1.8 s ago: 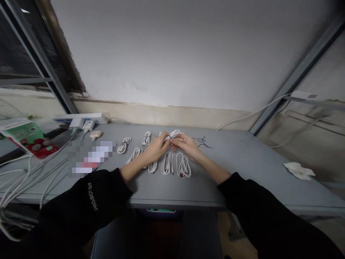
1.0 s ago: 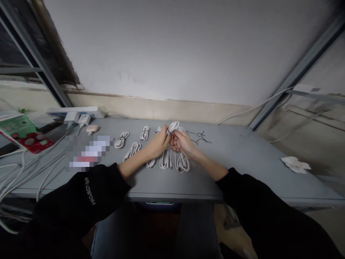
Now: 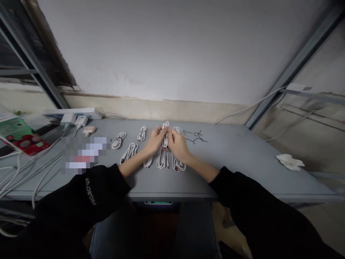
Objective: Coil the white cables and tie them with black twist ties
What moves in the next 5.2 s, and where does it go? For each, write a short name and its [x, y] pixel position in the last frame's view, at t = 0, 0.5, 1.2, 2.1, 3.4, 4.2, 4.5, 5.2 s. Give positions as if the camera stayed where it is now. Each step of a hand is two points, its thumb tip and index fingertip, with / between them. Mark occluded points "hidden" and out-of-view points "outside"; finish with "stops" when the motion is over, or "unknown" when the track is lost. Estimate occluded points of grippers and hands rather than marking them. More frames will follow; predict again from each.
coiled white cable: [165, 135] [164, 138] [171, 136] [170, 130] [169, 134] [160, 129] [160, 130] [164, 134]
left hand: [168, 127]/[167, 133] [169, 129]/[169, 125] [170, 143]/[176, 124] [170, 128]/[168, 117] [172, 126]/[169, 137] [164, 130]/[165, 132] [164, 136]/[162, 128] [162, 141]/[167, 138]
right hand: [167, 131]/[168, 138] [168, 132]/[166, 136] [172, 128]/[176, 135] [172, 128]/[172, 134] [173, 130]/[172, 136] [173, 130]/[174, 133] [174, 131]/[173, 132] [177, 137]/[176, 133]

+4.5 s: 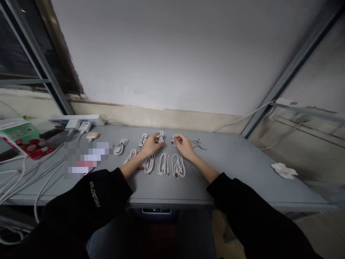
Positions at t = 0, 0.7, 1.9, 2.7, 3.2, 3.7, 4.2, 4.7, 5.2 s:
coiled white cable: [175, 140] [176, 140] [177, 126] [159, 137] [168, 146] [173, 143] [172, 145] [164, 137] [161, 136]
left hand: [165, 143]/[163, 135] [163, 147]/[167, 145] [166, 134]/[165, 133] [170, 137]/[167, 143] unknown
right hand: [174, 139]/[173, 140] [177, 144]/[176, 141] [180, 130]/[178, 130] [167, 141]/[170, 133] [165, 145]/[164, 147] [171, 137]/[170, 142] [173, 135]/[176, 146] [197, 136]/[195, 136] [196, 144]/[196, 145]

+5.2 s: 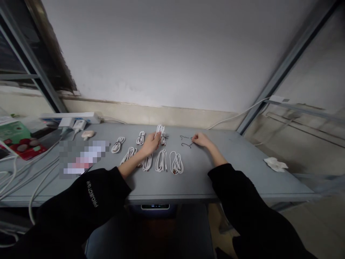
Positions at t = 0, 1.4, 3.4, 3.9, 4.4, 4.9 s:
coiled white cable: [159, 134] [157, 132] [169, 138] [164, 138] stops
black twist tie: [193, 139] [174, 130] [169, 138] [165, 137] stops
left hand: [162, 130]/[159, 140] [161, 135]/[160, 135] [171, 138]/[167, 144] [168, 132]/[165, 140] [168, 131]/[167, 140] [167, 128]/[167, 140]
right hand: [193, 141]/[193, 142] [176, 133]/[173, 131] [170, 136]/[170, 136] [165, 138]/[166, 137] [166, 138]/[167, 139] [168, 137]/[168, 140]

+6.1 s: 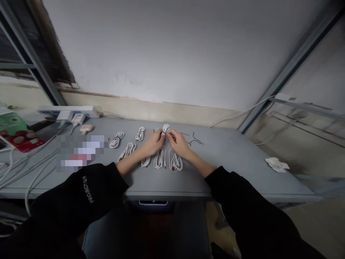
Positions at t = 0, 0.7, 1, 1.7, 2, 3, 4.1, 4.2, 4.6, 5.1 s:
coiled white cable: [164, 134] [165, 134] [166, 135] [167, 135] [167, 132] [164, 133] [167, 133] [168, 134] [174, 135] [174, 136]
black twist tie: [164, 133] [166, 133] [166, 134] [168, 133] [168, 130] [165, 131] [167, 131] [168, 132] [174, 133] [174, 135]
left hand: [166, 135]/[166, 137] [166, 134]/[166, 139] [167, 135]/[166, 141] [170, 133]/[169, 136] [169, 132]/[168, 133] [167, 131]/[166, 133] [169, 140]/[173, 136] [171, 142]/[173, 135] [159, 137]/[162, 132] [153, 139]/[156, 138]
right hand: [166, 133]/[168, 138] [168, 135]/[165, 131] [169, 135]/[167, 135] [170, 132]/[172, 137] [169, 130]/[174, 136] [168, 133]/[167, 134] [169, 131]/[170, 132] [167, 134]/[170, 132] [173, 135]/[175, 132] [173, 136]/[173, 134]

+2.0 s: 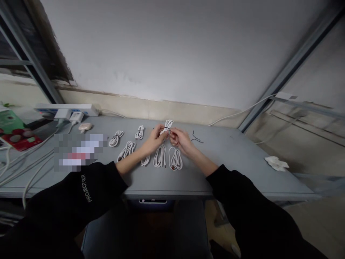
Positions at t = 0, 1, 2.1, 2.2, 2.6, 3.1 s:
coiled white cable: [167, 130] [164, 132] [167, 132] [168, 132] [174, 133] [174, 135]
black twist tie: [168, 129] [165, 130] [167, 129] [168, 131] [174, 132] [174, 133]
left hand: [169, 131]/[168, 131] [167, 129]/[166, 132] [169, 138]/[173, 134] [171, 141]/[173, 133] [158, 135]/[162, 131] [153, 138]/[155, 137]
right hand: [169, 128]/[174, 134] [167, 132]/[167, 133] [168, 130]/[170, 131] [166, 133]/[170, 131] [172, 133]/[175, 131] [173, 135]/[173, 133]

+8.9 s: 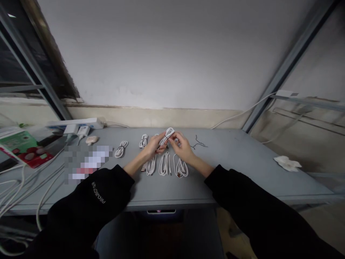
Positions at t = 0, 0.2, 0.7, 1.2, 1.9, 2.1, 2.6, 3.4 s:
right hand: [169, 139]/[169, 141] [169, 141]/[169, 142] [169, 140]/[170, 143] [170, 141]/[171, 144] [172, 137]/[171, 142] [172, 136]/[172, 141] [170, 139]/[178, 142] [171, 138]/[171, 139]

